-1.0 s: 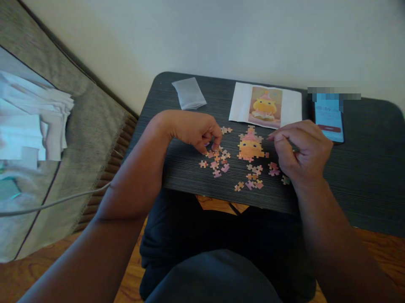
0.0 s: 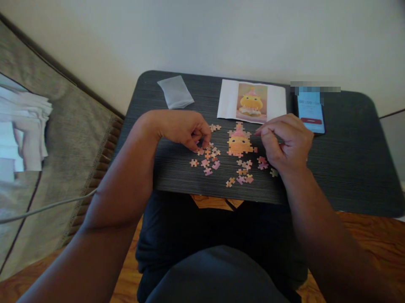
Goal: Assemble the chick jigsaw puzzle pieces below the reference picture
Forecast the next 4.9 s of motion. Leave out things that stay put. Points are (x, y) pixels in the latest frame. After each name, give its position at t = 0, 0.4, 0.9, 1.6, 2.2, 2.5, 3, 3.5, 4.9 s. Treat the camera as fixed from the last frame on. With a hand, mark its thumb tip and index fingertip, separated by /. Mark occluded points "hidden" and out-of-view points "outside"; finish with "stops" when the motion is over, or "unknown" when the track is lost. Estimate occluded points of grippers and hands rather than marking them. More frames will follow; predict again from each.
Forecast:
orange-pink puzzle piece: (201, 151) (201, 150) (223, 132) (223, 133) (224, 132) (215, 134) (208, 142) (201, 150) (198, 150)
left hand: (199, 153)/(203, 151) (199, 153)/(195, 148) (224, 138)/(219, 138) (225, 135)/(217, 142) (224, 134)/(219, 138) (218, 136)/(213, 135) (209, 146)/(212, 143) (203, 154)/(201, 150) (213, 153)/(215, 151)

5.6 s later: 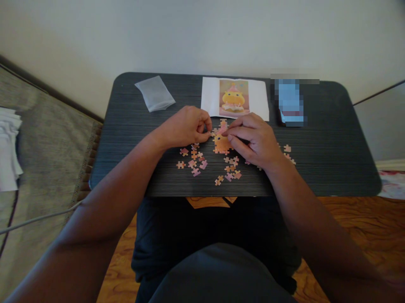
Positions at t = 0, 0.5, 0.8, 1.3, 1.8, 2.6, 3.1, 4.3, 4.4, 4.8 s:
right hand: (229, 139)/(222, 140) (225, 141)/(219, 142) (225, 141)/(218, 142) (224, 141)/(216, 139) (223, 141)/(215, 139) (224, 142)/(215, 142) (224, 144)/(215, 144) (234, 146)/(226, 132) stops

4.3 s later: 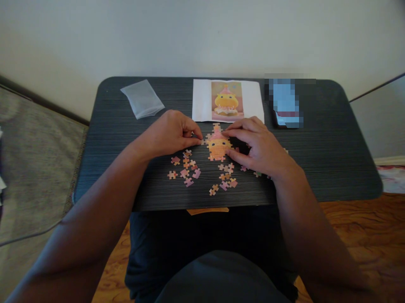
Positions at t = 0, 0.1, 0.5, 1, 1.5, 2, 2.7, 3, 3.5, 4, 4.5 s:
left hand: (199, 142)/(201, 142) (199, 142)/(201, 142) (199, 142)/(201, 142) (199, 143)/(202, 142) (201, 144)/(200, 141) (201, 143)/(201, 142) (198, 143)/(199, 148) (196, 143)/(199, 149) (197, 143)/(197, 149) (196, 143)/(194, 150) (194, 141)/(193, 147)
right hand: (229, 151)/(219, 137) (229, 151)/(219, 137) (228, 151)/(220, 137) (235, 144)/(223, 134) (250, 130)/(237, 132) (254, 127)/(239, 131) (224, 146)/(209, 145) stops

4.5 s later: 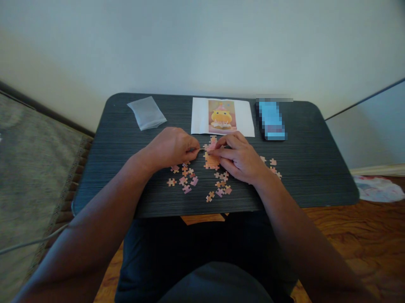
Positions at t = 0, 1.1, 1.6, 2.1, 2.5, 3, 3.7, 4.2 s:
yellow-tan puzzle piece: (202, 148) (203, 168) (202, 175) stops
left hand: (192, 150)/(191, 156) (196, 170)/(193, 175) (192, 177)/(190, 179) (194, 177)/(193, 181) (192, 154)/(190, 158) (179, 145)/(184, 143) (181, 149)/(186, 147) (180, 149)/(181, 148)
right hand: (219, 156)/(207, 155) (251, 136)/(239, 140) (248, 138)/(236, 141) (248, 139)/(236, 142) stops

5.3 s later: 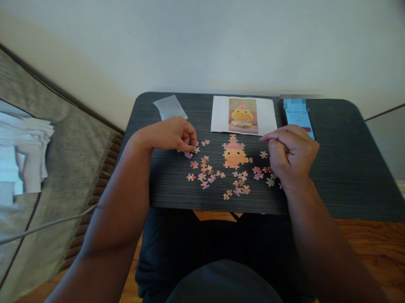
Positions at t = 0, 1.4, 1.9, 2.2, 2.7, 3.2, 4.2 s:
beige puzzle piece: hidden (194, 144) (195, 143) (198, 138) (218, 134) (231, 149) (244, 142)
left hand: (193, 151)/(192, 149) (192, 147)/(192, 146) (193, 147)/(189, 146) (198, 143)/(193, 142) (218, 141)/(215, 139) (228, 155)/(231, 151) (216, 142)/(224, 143)
right hand: (274, 140)/(260, 144) (277, 139)/(263, 142) (275, 139)/(262, 143) (276, 139)/(262, 143) (268, 139)/(255, 141) (240, 153)/(233, 144) (250, 144)/(245, 142)

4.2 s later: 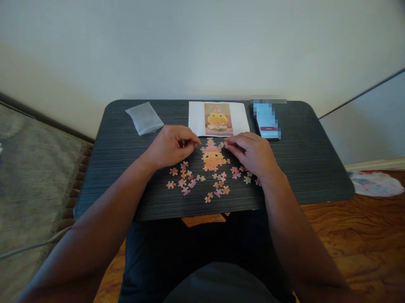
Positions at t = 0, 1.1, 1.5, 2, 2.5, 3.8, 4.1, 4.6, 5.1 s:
beige puzzle piece: (222, 145) (218, 144) (219, 143) (221, 143) (232, 137) (238, 143) (238, 143) (238, 143) hidden
pinkish-beige puzzle piece: hidden hidden hidden hidden hidden (274, 174) (274, 174) (241, 154) (224, 140)
left hand: (194, 147)/(202, 147) (210, 152)/(214, 150) (210, 152)/(214, 149) (207, 149)/(213, 146) (193, 136)/(195, 138) (190, 134)/(188, 137) (191, 135)/(191, 140) (195, 138)/(196, 142) (189, 131)/(191, 136)
right hand: (227, 146)/(223, 144) (224, 145)/(219, 142) (224, 143)/(219, 141) (225, 143)/(221, 140) (237, 140)/(233, 137) (272, 178)/(276, 172) (271, 176)/(276, 174) (243, 158)/(246, 155) (226, 144)/(223, 141)

